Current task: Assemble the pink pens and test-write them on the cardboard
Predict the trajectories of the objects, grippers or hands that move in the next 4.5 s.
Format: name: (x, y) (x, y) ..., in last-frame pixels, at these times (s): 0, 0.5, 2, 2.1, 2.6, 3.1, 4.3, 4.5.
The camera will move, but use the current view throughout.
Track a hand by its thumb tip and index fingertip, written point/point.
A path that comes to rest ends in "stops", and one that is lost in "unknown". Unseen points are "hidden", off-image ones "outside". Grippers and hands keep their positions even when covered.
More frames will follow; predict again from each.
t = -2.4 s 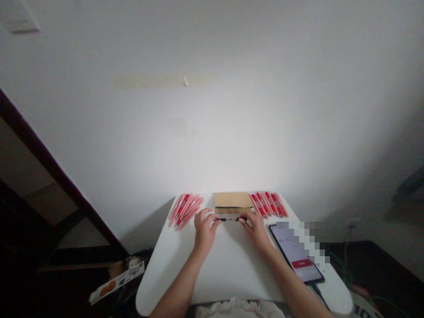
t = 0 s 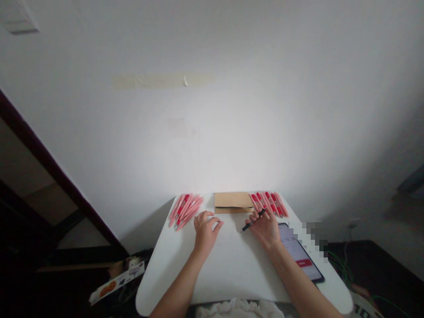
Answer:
black pen: (254, 220) (254, 221) (255, 220) (254, 220) (254, 212) (252, 209) (230, 199) (229, 200)
brown cardboard pad: (234, 201) (234, 201) (234, 201) (234, 201) (234, 202) (236, 210) (238, 215) (238, 215)
left hand: (220, 223)/(219, 223) (220, 223)/(219, 224) (223, 223)/(223, 214) (224, 223)/(224, 212) (226, 219)/(224, 207) (225, 224)/(227, 219) (219, 226)/(223, 218) (219, 226)/(222, 218)
right hand: (267, 207)/(259, 214) (266, 209)/(262, 215) (268, 206)/(260, 208) (263, 206)/(259, 207) (259, 206)/(254, 206) (248, 207)/(250, 208) (225, 201)/(225, 202) (224, 202)/(224, 204)

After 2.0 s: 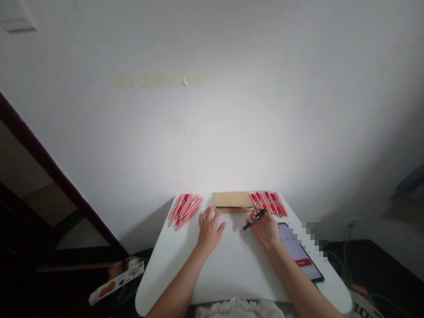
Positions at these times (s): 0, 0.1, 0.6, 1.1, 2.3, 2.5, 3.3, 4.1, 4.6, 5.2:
black pen: (254, 220) (253, 220) (254, 212) (252, 209) (230, 199) (229, 200) (229, 200) (234, 197) (246, 199) (246, 202)
brown cardboard pad: (233, 201) (233, 201) (233, 201) (236, 210) (238, 215) (238, 215) (238, 215) (238, 215) (235, 215) (232, 212)
right hand: (267, 206)/(260, 208) (263, 206)/(259, 207) (259, 206)/(253, 206) (247, 207)/(250, 207) (224, 201)/(224, 202) (224, 202)/(223, 204) (225, 202)/(224, 202) (228, 198)/(228, 199) (245, 194)/(242, 197) (260, 193)/(250, 204)

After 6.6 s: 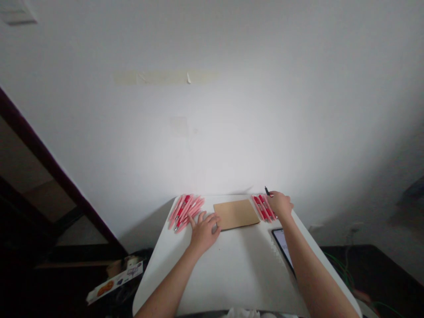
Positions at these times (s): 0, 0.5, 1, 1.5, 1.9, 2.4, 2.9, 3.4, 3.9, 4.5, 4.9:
black pen: (270, 194) (278, 199) (278, 200) (283, 207) stops
brown cardboard pad: (236, 215) (236, 215) (236, 215) (235, 210) (233, 205) stops
pink pen barrel: hidden hidden hidden hidden hidden hidden (194, 211) (195, 211) (200, 216) (212, 223) (220, 224)
left hand: (219, 228)/(221, 219) (219, 227)/(221, 219) (219, 227)/(221, 219) (218, 222)/(220, 213) (217, 213)/(220, 207) (218, 211)/(219, 204) (203, 213)/(203, 209) (203, 214)/(204, 214) (205, 218)/(206, 217) (215, 226)/(216, 223) (219, 228)/(219, 226)
right hand: (268, 198)/(268, 196) (281, 200)/(281, 202) (282, 200)/(280, 201) (255, 203)/(254, 202) (243, 209)/(242, 210) (242, 206)/(240, 206) (246, 208)/(242, 204) (242, 216)/(236, 214) (243, 218)/(237, 217) (242, 221)/(236, 221) (235, 225)/(231, 221)

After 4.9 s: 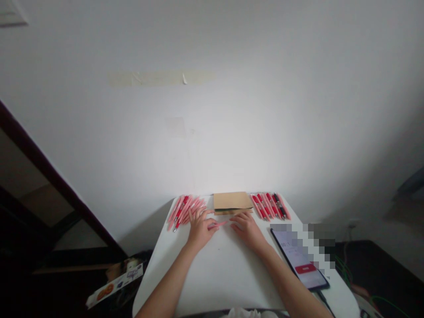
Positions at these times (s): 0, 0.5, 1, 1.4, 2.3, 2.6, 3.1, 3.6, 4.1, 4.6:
pink pen barrel: (217, 224) (223, 227) (226, 219) stops
left hand: (217, 228)/(217, 226) (222, 230)/(221, 227) (215, 225)/(215, 222) (215, 223)/(214, 222) (214, 222)/(215, 222) (214, 223)/(215, 227) (213, 220)/(213, 229) (215, 221)/(214, 221) stops
right hand: (233, 225)/(229, 221) (230, 228)/(227, 227) (239, 217)/(237, 220) (241, 216)/(239, 219) (237, 219)/(236, 222) (237, 220)/(236, 222) (239, 217)/(236, 218) stops

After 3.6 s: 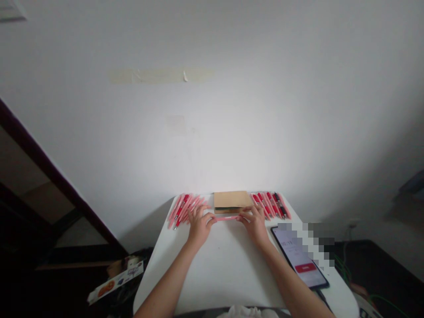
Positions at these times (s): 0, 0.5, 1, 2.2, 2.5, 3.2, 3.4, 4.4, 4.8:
pink pen barrel: (227, 218) (227, 218) (228, 217) (227, 217) (227, 216) (228, 217) (228, 217) (239, 213) (241, 212)
left hand: (215, 219)/(215, 219) (215, 219)/(215, 215) (215, 219)/(215, 216) (214, 219)/(214, 215) (214, 219)/(214, 218) (214, 219)/(215, 218) (212, 217)/(213, 219) (206, 217)/(208, 216) (204, 218)/(206, 216)
right hand: (240, 214)/(238, 216) (239, 215)/(238, 216) (240, 214)/(239, 216) (240, 215)/(239, 215) (240, 215)/(239, 215) (240, 214)/(238, 215) (240, 214)/(239, 215) (244, 211)/(243, 212) (246, 211)/(245, 211)

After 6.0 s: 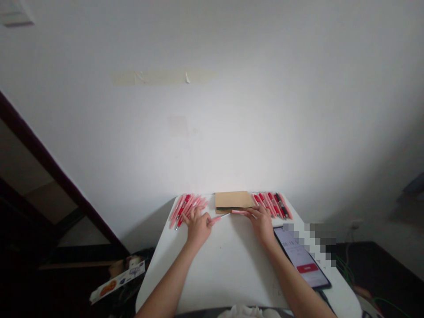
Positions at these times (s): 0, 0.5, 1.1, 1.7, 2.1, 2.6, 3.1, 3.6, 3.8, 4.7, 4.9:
pink pen barrel: (242, 212) (241, 213) (240, 213) (235, 219) (232, 224) (232, 223) (233, 222) (235, 219) stops
left hand: (211, 222)/(209, 223) (207, 220)/(205, 222) (208, 223)/(205, 222) (216, 225)/(217, 220) (219, 227)/(220, 225) (220, 227)/(221, 225) (219, 226)/(220, 225) (218, 223)/(216, 226) stops
right hand: (247, 211)/(245, 211) (246, 212)/(245, 212) (245, 211)/(243, 213) (241, 216)/(239, 217) (237, 221)/(235, 220) (236, 222)/(235, 220) (238, 219)/(236, 219) (241, 216)/(240, 216) stops

